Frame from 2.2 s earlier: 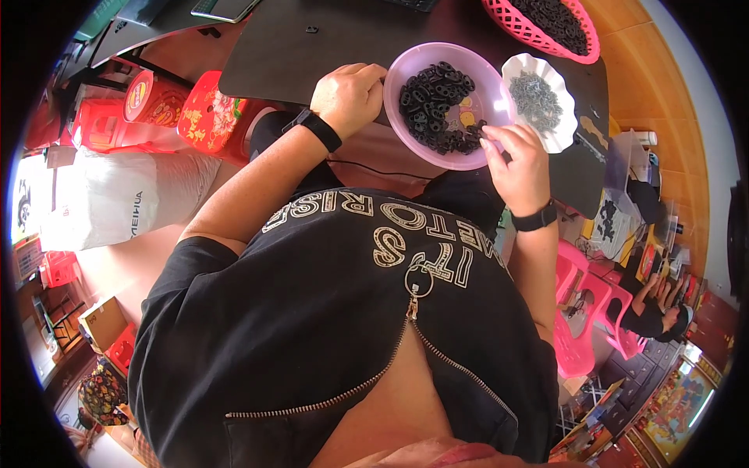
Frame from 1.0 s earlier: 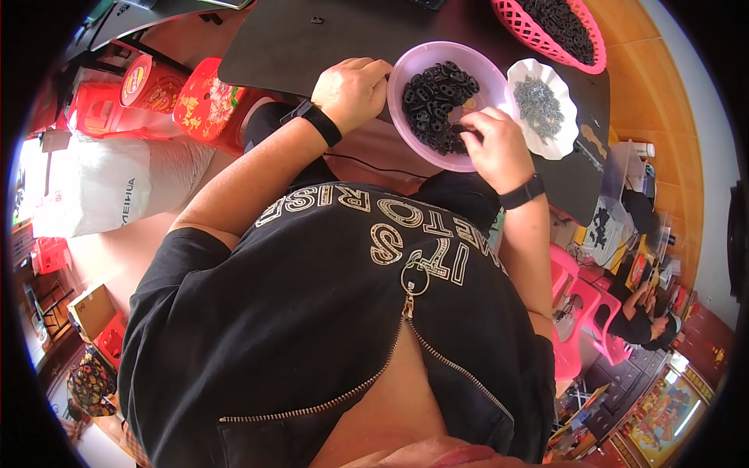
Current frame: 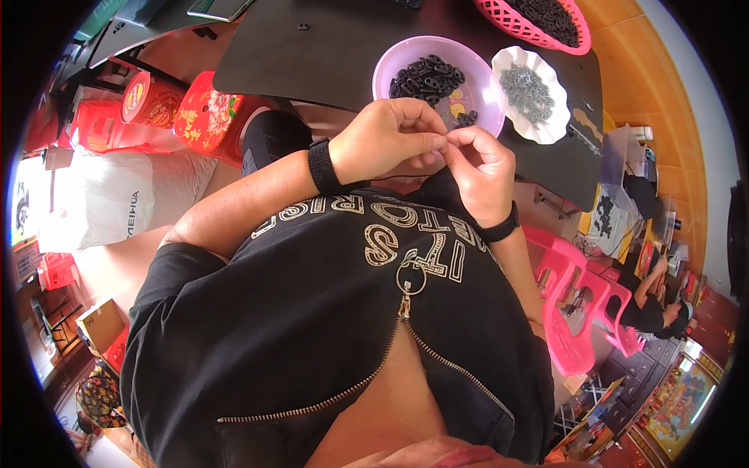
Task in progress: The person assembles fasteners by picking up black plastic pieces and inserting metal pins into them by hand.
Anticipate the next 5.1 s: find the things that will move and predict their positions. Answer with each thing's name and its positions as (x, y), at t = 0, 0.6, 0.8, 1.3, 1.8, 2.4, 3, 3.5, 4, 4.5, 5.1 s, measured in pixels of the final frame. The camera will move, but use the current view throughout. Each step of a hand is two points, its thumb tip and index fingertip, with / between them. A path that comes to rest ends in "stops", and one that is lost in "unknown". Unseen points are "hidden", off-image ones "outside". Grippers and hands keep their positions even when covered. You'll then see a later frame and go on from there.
small black plastic fastener insert: hidden (436, 136) (432, 137) (434, 138) (432, 146) (400, 96) (406, 103) (409, 105) (409, 102) (416, 133) (444, 184)
black oval plastic fastener shell: hidden hidden hidden hidden hidden hidden hidden (445, 112) hidden hidden (465, 172)
left hand: (440, 138)/(442, 135) (427, 130)/(435, 126) (426, 136)/(440, 128) (424, 139)/(439, 127) (424, 143)/(436, 132) (398, 101)/(405, 88) (402, 107)/(409, 97) (402, 109)/(411, 98) (401, 102)/(410, 92) (406, 131)/(416, 124) (438, 182)/(449, 174)
right hand: (442, 144)/(444, 142) (448, 141)/(445, 133) (448, 138)/(442, 133) (445, 141)/(438, 140) (439, 142)/(435, 148) (445, 120)/(444, 106) (434, 122)/(433, 110) (443, 119)/(448, 110) (487, 130)/(487, 123) (487, 157)/(487, 156) (467, 179)/(466, 162)

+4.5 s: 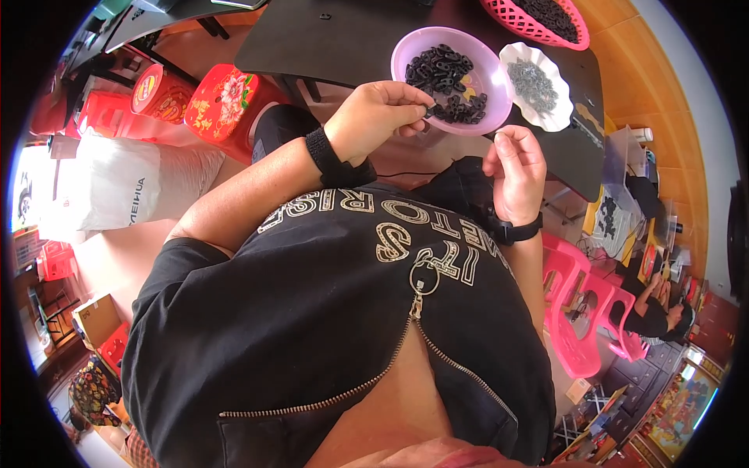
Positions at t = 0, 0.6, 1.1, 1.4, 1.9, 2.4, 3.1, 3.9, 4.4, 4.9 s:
small black plastic fastener insert: (431, 111) (458, 160) (455, 150) (456, 145) (456, 147) (461, 143) (465, 141) (462, 143) (460, 146) (456, 148)
black oval plastic fastener shell: hidden (478, 148) (467, 138) (467, 134) (466, 135) (471, 135) (473, 130) (470, 131) (469, 137) (467, 137)
left hand: (421, 108)/(430, 103) (452, 157)/(462, 150) (450, 148)/(458, 137) (447, 141)/(457, 133) (449, 144)/(454, 138) (452, 139)/(454, 136) (457, 136)/(458, 133) (456, 141)/(457, 135) (452, 146)/(453, 142) (450, 146)/(451, 142)
right hand: (499, 135)/(498, 134) (480, 154)/(479, 138) (474, 144)/(469, 129) (472, 142)/(470, 127) (469, 143)/(469, 126) (469, 143)/(472, 124) (472, 141)/(475, 119) (469, 143)/(473, 121) stops

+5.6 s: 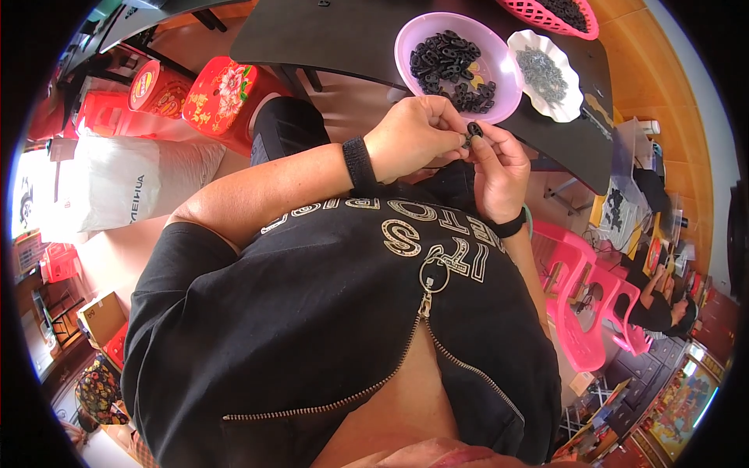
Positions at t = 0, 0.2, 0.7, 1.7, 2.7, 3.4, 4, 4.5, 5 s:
right hand: (477, 140)/(476, 121) (475, 140)/(477, 120) (481, 136)/(477, 118) (478, 136)/(478, 117) (474, 138)/(473, 122) (467, 140)/(469, 117) (468, 141)/(468, 119) (454, 146)/(463, 116) (453, 146)/(465, 117)

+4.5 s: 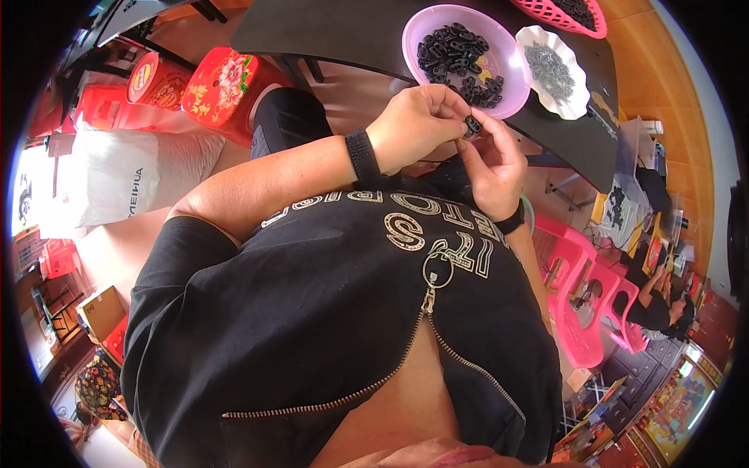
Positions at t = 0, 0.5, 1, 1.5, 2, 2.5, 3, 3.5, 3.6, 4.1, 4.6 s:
black oval plastic fastener shell: (473, 124) (475, 131) (472, 134) (469, 137) (465, 141) hidden hidden hidden hidden hidden hidden
left hand: (462, 126)/(465, 116) (468, 123)/(465, 129) (470, 126)/(466, 133) (465, 123)/(463, 131) (449, 96)/(459, 100) (434, 103)/(446, 97) (439, 107)/(449, 100) (459, 116)/(461, 121) (458, 114)/(461, 119) (453, 107)/(459, 110) (445, 77)/(453, 76)
right hand: (460, 141)/(471, 111) (460, 141)/(472, 112) (465, 137)/(473, 116) (464, 134)/(471, 114) (472, 135)/(473, 118) (467, 81)/(474, 54) (475, 75)/(476, 72) (465, 122)/(468, 115) (467, 123)/(471, 120) (479, 116)/(474, 115) (487, 112)/(483, 104)

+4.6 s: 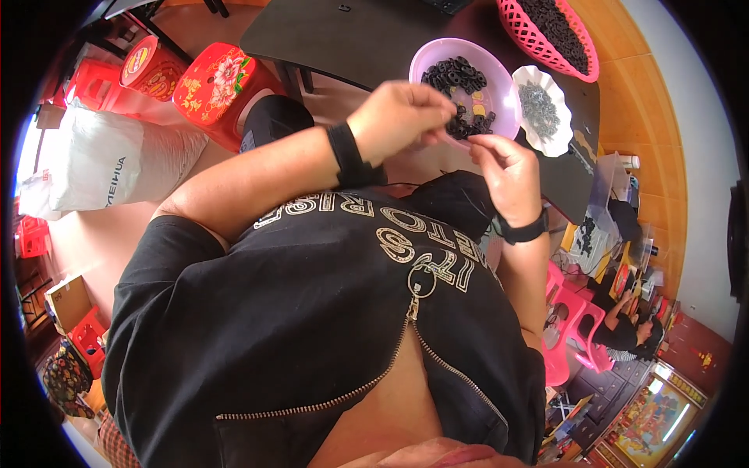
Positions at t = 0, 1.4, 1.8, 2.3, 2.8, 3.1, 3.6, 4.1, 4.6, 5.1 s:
left hand: (446, 110)/(453, 109) (380, 37)/(397, 35) (381, 41)/(400, 39) (382, 41)/(399, 39) (377, 43)/(395, 40) (430, 126)/(444, 123) (456, 165)/(452, 172) (458, 158)/(452, 169) (454, 161)/(446, 174) (452, 163)/(447, 173)
right hand: (479, 146)/(475, 138) (473, 82)/(468, 79) (465, 77)/(463, 72) (468, 80)/(469, 79) (510, 128)/(510, 115) (477, 162)/(485, 147) (456, 177)/(465, 160) (460, 175)/(461, 170) stops

